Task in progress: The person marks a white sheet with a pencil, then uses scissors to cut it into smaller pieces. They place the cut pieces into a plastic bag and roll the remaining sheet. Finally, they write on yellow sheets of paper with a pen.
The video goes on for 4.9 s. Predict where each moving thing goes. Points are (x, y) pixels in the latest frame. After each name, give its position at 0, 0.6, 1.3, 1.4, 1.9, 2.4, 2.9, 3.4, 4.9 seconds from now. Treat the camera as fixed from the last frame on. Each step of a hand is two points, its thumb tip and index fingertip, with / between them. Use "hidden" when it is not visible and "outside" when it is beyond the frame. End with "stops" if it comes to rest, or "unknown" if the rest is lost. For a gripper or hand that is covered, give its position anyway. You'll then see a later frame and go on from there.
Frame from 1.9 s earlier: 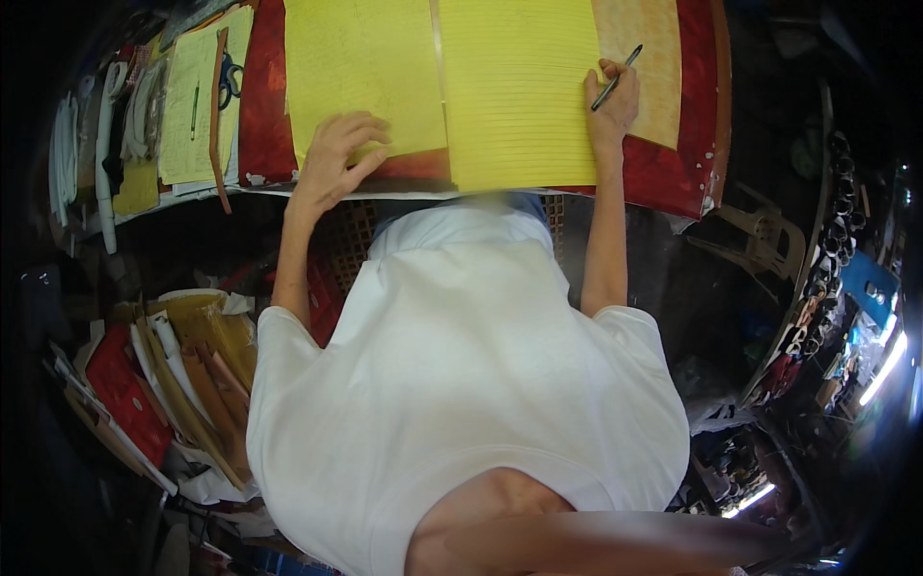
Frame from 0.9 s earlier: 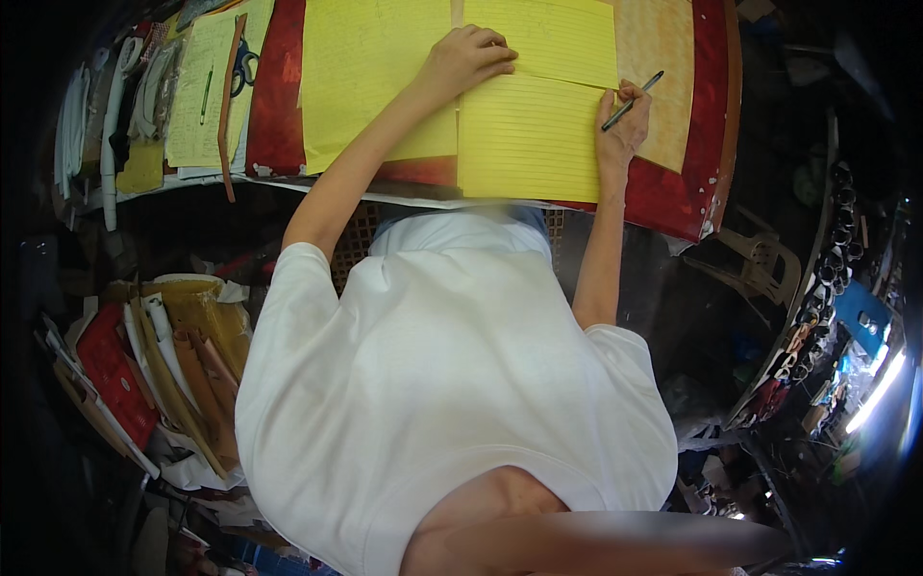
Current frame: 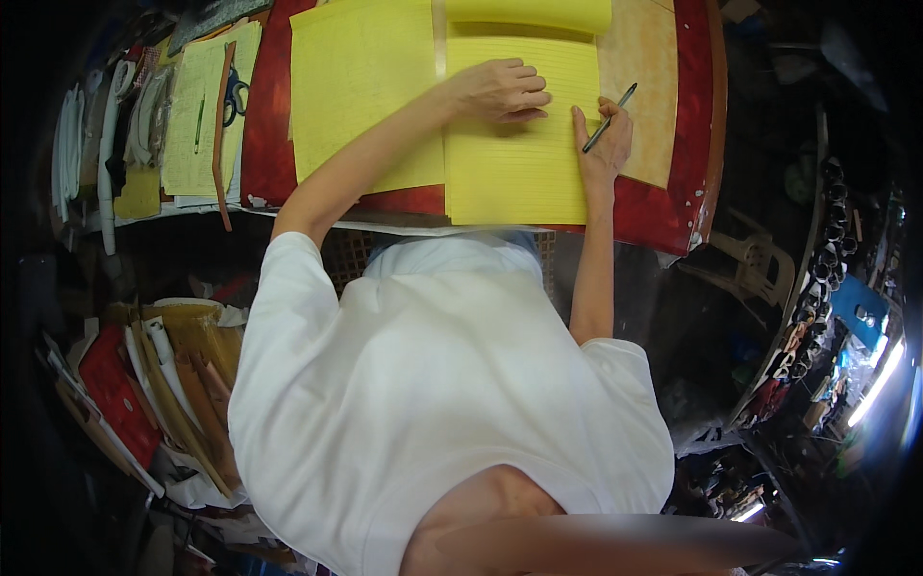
black pen: (610, 118) (613, 120) (660, 144) (679, 177) (641, 94) (639, 66) (560, 38) (574, 28) (569, 30)
yellow sheet covered in handwriting: (366, 86) (366, 86) (366, 86) (366, 86) (366, 86) (366, 86) (416, 99) stops
yellow lined writing pad: (519, 127) (520, 119) (526, 129) (535, 137) (550, 126) (550, 109) (564, 106) stops
left hand: (536, 91)/(541, 76) (539, 31)/(537, 21) (601, 61)/(604, 53) (626, 88)/(632, 79) (501, 73)/(500, 37) (449, 71)/(437, 28) (486, 83)/(471, 48) (511, 52)/(508, 39) (513, 55)/(510, 43)
right hand: (574, 109)/(603, 103) (578, 111)/(605, 105) (619, 111)/(659, 124) (649, 129)/(686, 144) (610, 80)/(640, 84) (632, 47)/(623, 43) (547, 4)/outside (537, 14)/(530, 19) (537, 15)/(535, 26)

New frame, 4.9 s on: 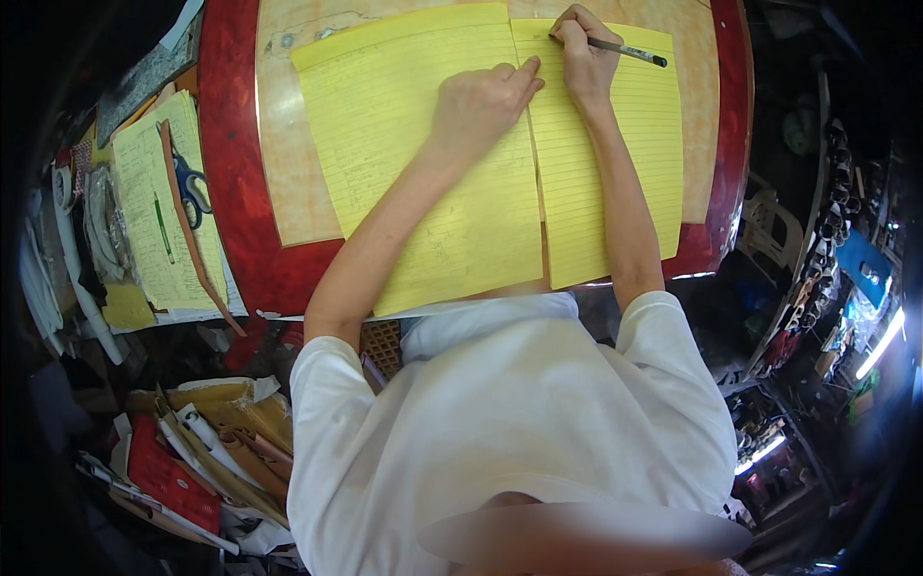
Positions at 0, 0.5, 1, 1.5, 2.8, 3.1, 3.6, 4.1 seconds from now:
left hand: (541, 85)/(533, 65) (543, 87)/(535, 65) (540, 78)/(525, 53) stops
right hand: (566, 26)/(563, 40) (571, 24)/(566, 33) (586, 24)/(580, 38) (571, 28)/(563, 41) (571, 28)/(564, 40) (570, 29)/(563, 41) (577, 28)/(574, 38) (587, 28)/(578, 38)

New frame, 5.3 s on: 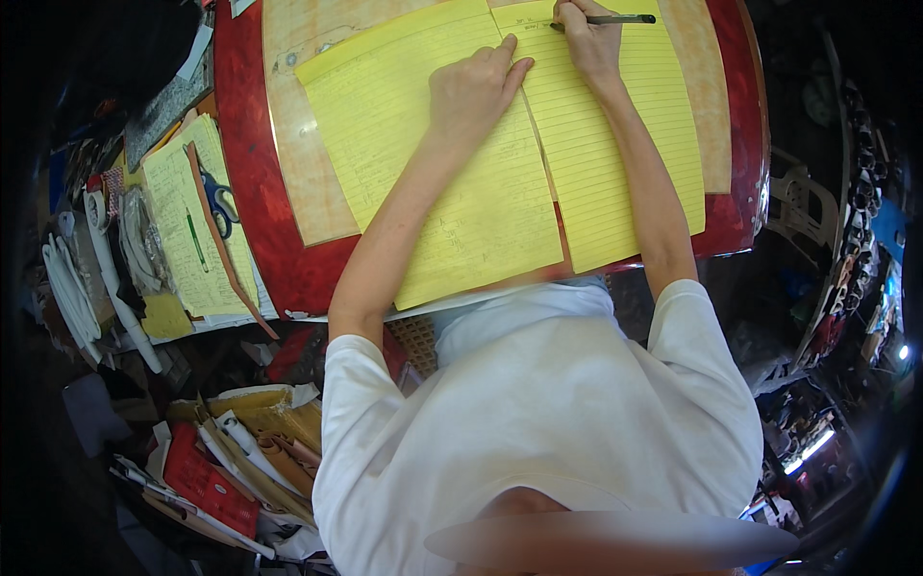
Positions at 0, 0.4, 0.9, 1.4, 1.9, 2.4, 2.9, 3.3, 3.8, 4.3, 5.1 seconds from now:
black pen: (604, 20) (605, 21) (615, 24) (634, 23) (633, 19) (629, 15) (450, 11) (453, 14) outside outside outside
yellow sheet covered in handwriting: (434, 151) (434, 151) (434, 151) (434, 151) (434, 151) (434, 151) (444, 142) (443, 145) (443, 145) (430, 143) (418, 130)
left hand: (531, 63)/(509, 45) (531, 63)/(510, 45) (532, 63)/(513, 44) (538, 65)/(517, 47) (538, 63)/(515, 48) (464, 35)/outside (357, 98)/(332, 52) (347, 105)/(309, 46) (315, 81)/(299, 54) (295, 60)/(296, 58) (301, 76)/(298, 40)
right hand: (567, 8)/(565, 22) (569, 7)/(568, 23) (580, 5)/(575, 16) (594, 5)/(590, 14) outside outside (419, 7)/(418, 24) (414, 11)/(417, 28) outside outside outside

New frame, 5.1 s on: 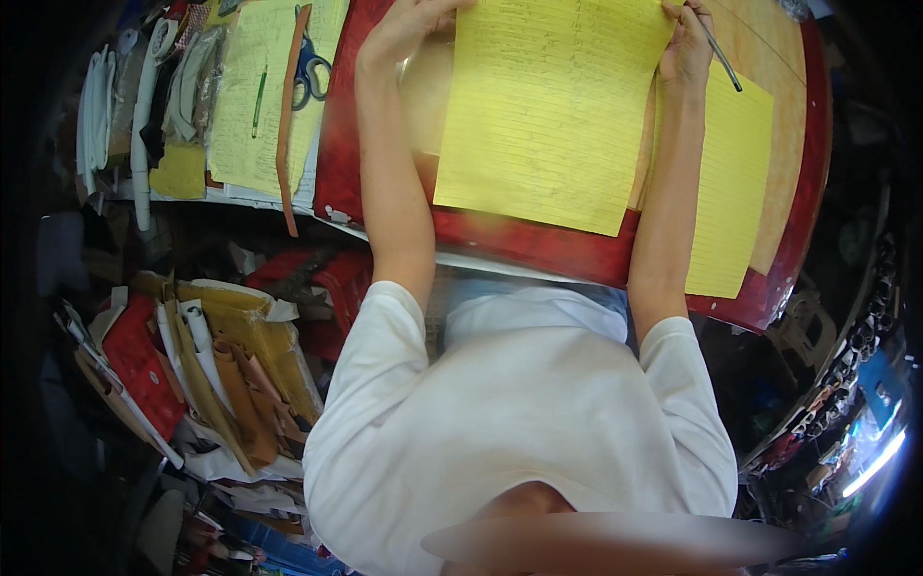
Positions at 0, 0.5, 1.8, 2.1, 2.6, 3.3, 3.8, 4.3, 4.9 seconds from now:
left hand: outside (472, 3)/outside (475, 6)/outside (476, 6)/outside (478, 9)/outside stops

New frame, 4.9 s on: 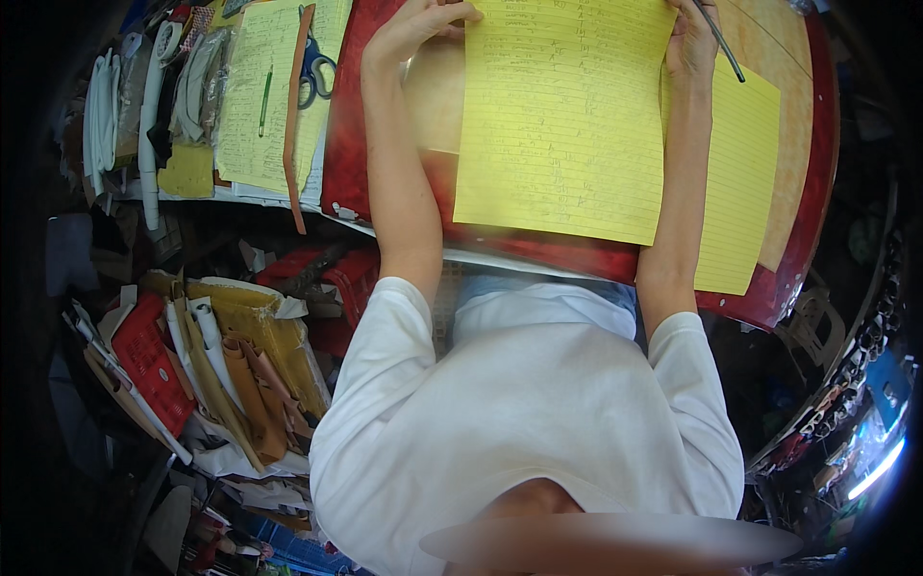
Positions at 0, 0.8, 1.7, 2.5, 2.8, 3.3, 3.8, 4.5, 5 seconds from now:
black pen: (720, 40) (720, 40) (721, 41) (722, 41) (732, 43) (703, 42) (748, 81) (730, 51) (609, 116)
yellow lined writing pad: (721, 176) (721, 176) (721, 176) (721, 176) (721, 176) (721, 176) (730, 214) (723, 179) (723, 179)
right hand: outside outside outside outside (729, 6)/outside outside (751, 59)/(739, 44) (724, 22)/(711, 14) (593, 84)/(588, 75)

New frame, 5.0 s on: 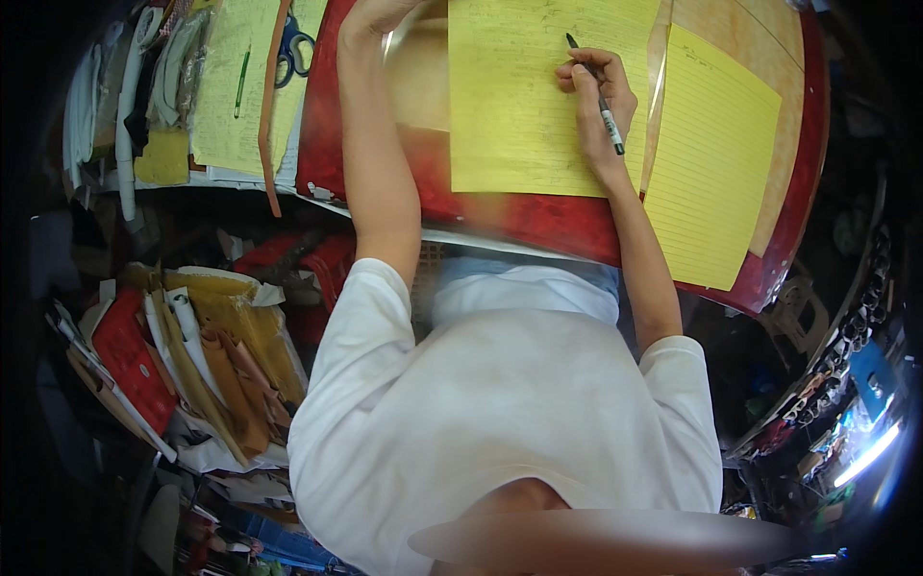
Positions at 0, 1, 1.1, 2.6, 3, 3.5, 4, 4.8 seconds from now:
black pen: (597, 94) (608, 102) (608, 102) (608, 94) (608, 94) (615, 92) (616, 87) (595, 96)
yellow sheet covered in handwriting: (548, 79) (547, 73) (549, 73) (544, 58) stops
left hand: outside outside outside (436, 213)/(439, 221) (445, 205)/(443, 213) (455, 199)/(449, 207) (434, 288)/(438, 285) outside
right hand: (581, 62)/(576, 53) (585, 74)/(577, 74) (585, 74)/(577, 74) (587, 67)/(574, 64) (589, 68)/(575, 67) (596, 68)/(584, 67) (596, 62)/(581, 60) (575, 69)/(564, 68)

